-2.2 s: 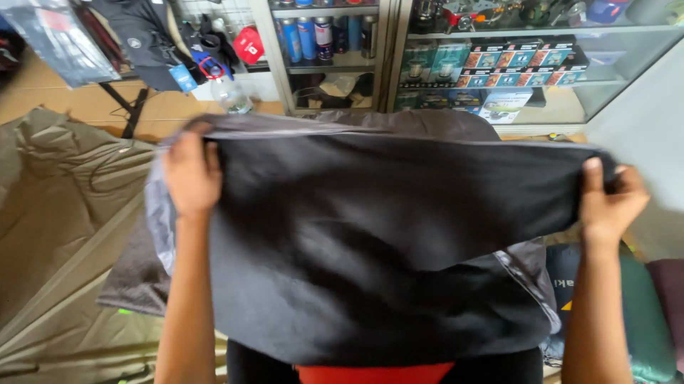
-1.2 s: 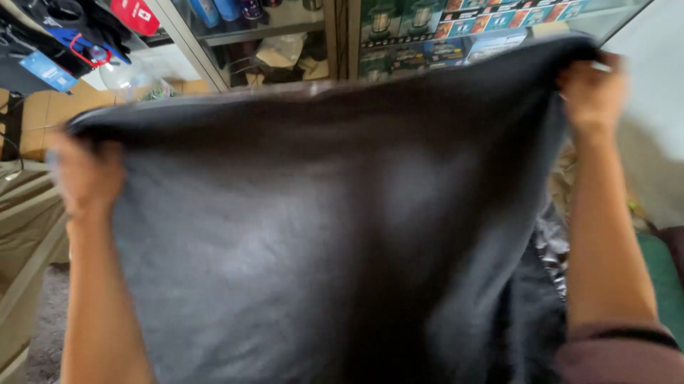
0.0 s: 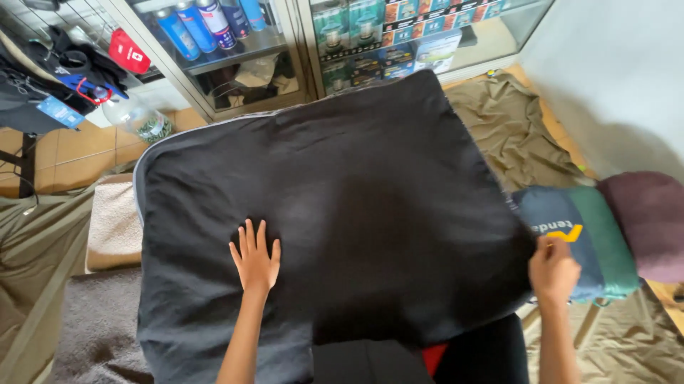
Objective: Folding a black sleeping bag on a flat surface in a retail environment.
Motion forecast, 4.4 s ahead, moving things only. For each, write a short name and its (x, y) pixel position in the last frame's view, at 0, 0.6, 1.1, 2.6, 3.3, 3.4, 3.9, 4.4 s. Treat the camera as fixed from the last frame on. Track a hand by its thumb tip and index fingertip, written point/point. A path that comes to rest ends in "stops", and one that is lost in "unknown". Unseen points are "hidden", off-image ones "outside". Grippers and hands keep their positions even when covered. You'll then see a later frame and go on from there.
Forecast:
black sleeping bag: (331, 229) (329, 245) (326, 246) (346, 319) (330, 261) (326, 258) (310, 245) (317, 242)
left hand: (276, 241)/(260, 221) outside (163, 377)/(166, 376) outside (166, 285)/(152, 275) (149, 261)/(136, 247) (119, 226)/(124, 236) (139, 228)/(140, 211)
right hand: (537, 240)/(538, 242) (550, 270)/(556, 290) (541, 258)/(546, 259) (547, 322)/(563, 319) (449, 187)/(464, 181) (440, 160)/(449, 154) (442, 122)/(448, 121) (442, 122)/(455, 119)

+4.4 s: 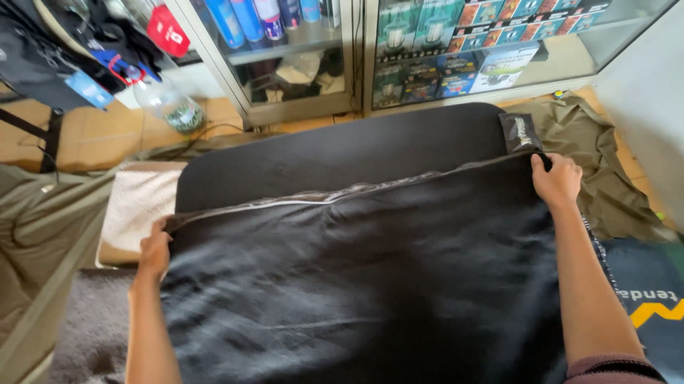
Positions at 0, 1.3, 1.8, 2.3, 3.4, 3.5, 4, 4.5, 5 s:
black sleeping bag: (369, 283) (388, 230) (393, 259) (394, 284) (385, 290) (385, 295) (389, 287) (387, 253) (390, 232)
left hand: (164, 238)/(167, 217) (288, 191)/(280, 169) (208, 301)/(193, 280) outside/(276, 363) outside outside outside (345, 296)/(351, 281) (469, 263)/(477, 237)
right hand: (536, 156)/(550, 154) (437, 142)/(450, 121) (546, 221)/(555, 197) (486, 332)/(486, 302) (619, 351)/(631, 350) (617, 360)/(650, 360) (600, 342)/(617, 324) outside/(682, 303) (662, 219)/(662, 226)

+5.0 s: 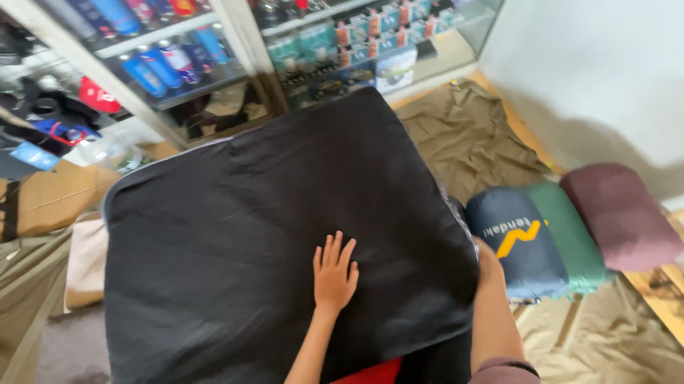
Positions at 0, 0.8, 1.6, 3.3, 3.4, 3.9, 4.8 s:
black sleeping bag: (289, 251) (288, 258) (279, 271) (280, 259) (282, 259) (272, 255) (253, 261)
left hand: (354, 264)/(354, 241) (394, 194)/(380, 193) (346, 219)/(341, 201) unknown
right hand: (512, 192)/(517, 197) (478, 288)/(465, 277) (442, 328)/(437, 300) (327, 261)/(336, 239) (327, 264)/(335, 241) (322, 264)/(328, 242) (318, 261)/(325, 239)

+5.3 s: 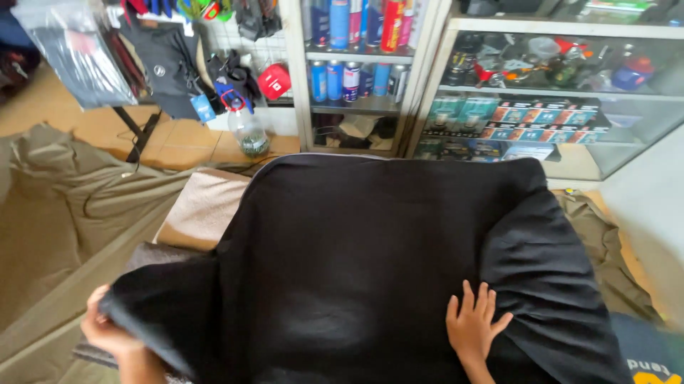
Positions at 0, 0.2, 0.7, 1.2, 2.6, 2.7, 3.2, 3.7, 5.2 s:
black sleeping bag: (385, 272) (406, 281) (403, 298) (381, 286) (411, 288) (415, 294) (422, 294) (420, 297) (426, 297)
left hand: (99, 308)/(109, 297) (16, 344)/(49, 317) (90, 344)/(108, 333) (282, 317)/(285, 323) (337, 369)/(354, 352) (338, 374)/(355, 355) (304, 377)/(313, 362) (284, 377)/(273, 357) (240, 239)/(235, 241)
right hand: (455, 302)/(467, 286) (455, 300)/(468, 284) (459, 302)/(471, 287) (457, 300)/(468, 288) (482, 297)/(484, 295) (477, 298)/(488, 297) (408, 314)/(411, 305) (557, 357)/(558, 353) (461, 352)/(455, 332)

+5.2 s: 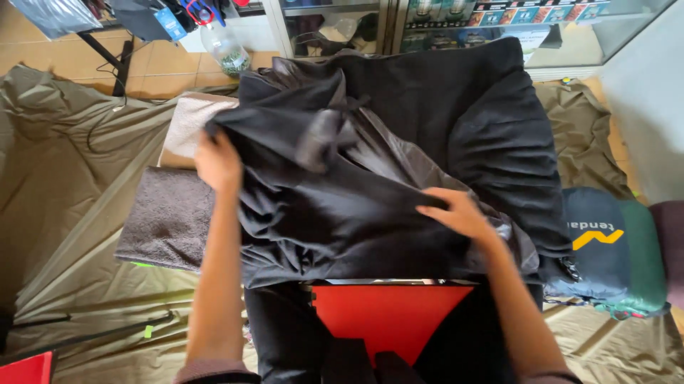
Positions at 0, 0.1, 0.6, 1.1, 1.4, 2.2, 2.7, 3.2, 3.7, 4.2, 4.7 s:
black sleeping bag: (390, 171) (387, 176) (392, 167) (391, 170) (387, 175) (386, 167) (387, 173) (398, 174) (384, 178) (378, 181) (374, 177)
left hand: (219, 135)/(215, 139) (197, 139)/(193, 143) (329, 194)/(313, 162) (284, 168)/(279, 167) (319, 202)/(317, 206) (280, 253)/(251, 233) (305, 252)/(294, 226) (304, 258)/(286, 233) (214, 241)/(206, 233) (196, 265)/(177, 247) (203, 263)/(187, 261)
right hand: (419, 211)/(416, 198) (444, 218)/(440, 209) (361, 187)/(361, 179) (382, 227)/(377, 227) (348, 210)/(359, 187) (567, 53)/(576, 48) (519, 254)/(517, 247) (603, 87)/(605, 77) (558, 242)/(561, 246) (574, 128)/(578, 128) (586, 213)/(582, 215)

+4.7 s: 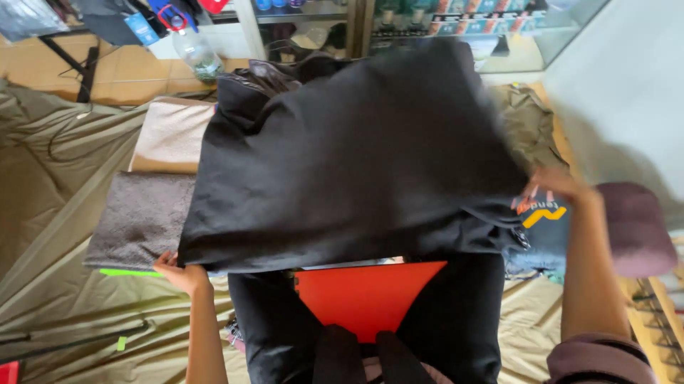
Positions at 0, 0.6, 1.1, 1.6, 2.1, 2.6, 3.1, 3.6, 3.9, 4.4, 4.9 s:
black sleeping bag: (347, 165) (350, 173) (363, 164) (357, 163) (352, 168) (353, 165) (357, 207) (356, 237) (358, 235) (361, 233) (365, 234)
left hand: (184, 254)/(168, 253) (173, 259)/(170, 254) (185, 259)/(182, 253) (194, 264)/(187, 256) (194, 269)/(190, 261) (199, 259)/(207, 249) (153, 299)/(146, 293) (206, 267)/(182, 257) (310, 233)/(305, 214) (288, 220)/(299, 183) (283, 252)/(277, 243)
right hand: (528, 186)/(525, 189) (509, 235)/(510, 229) (564, 78)/(555, 92) (523, 181)/(534, 190) (518, 210)/(528, 216) (509, 218)/(501, 223) (549, 243)/(541, 242) (512, 217)/(519, 200) (429, 146)/(446, 141) (403, 243)/(400, 247) (442, 169)/(451, 189)

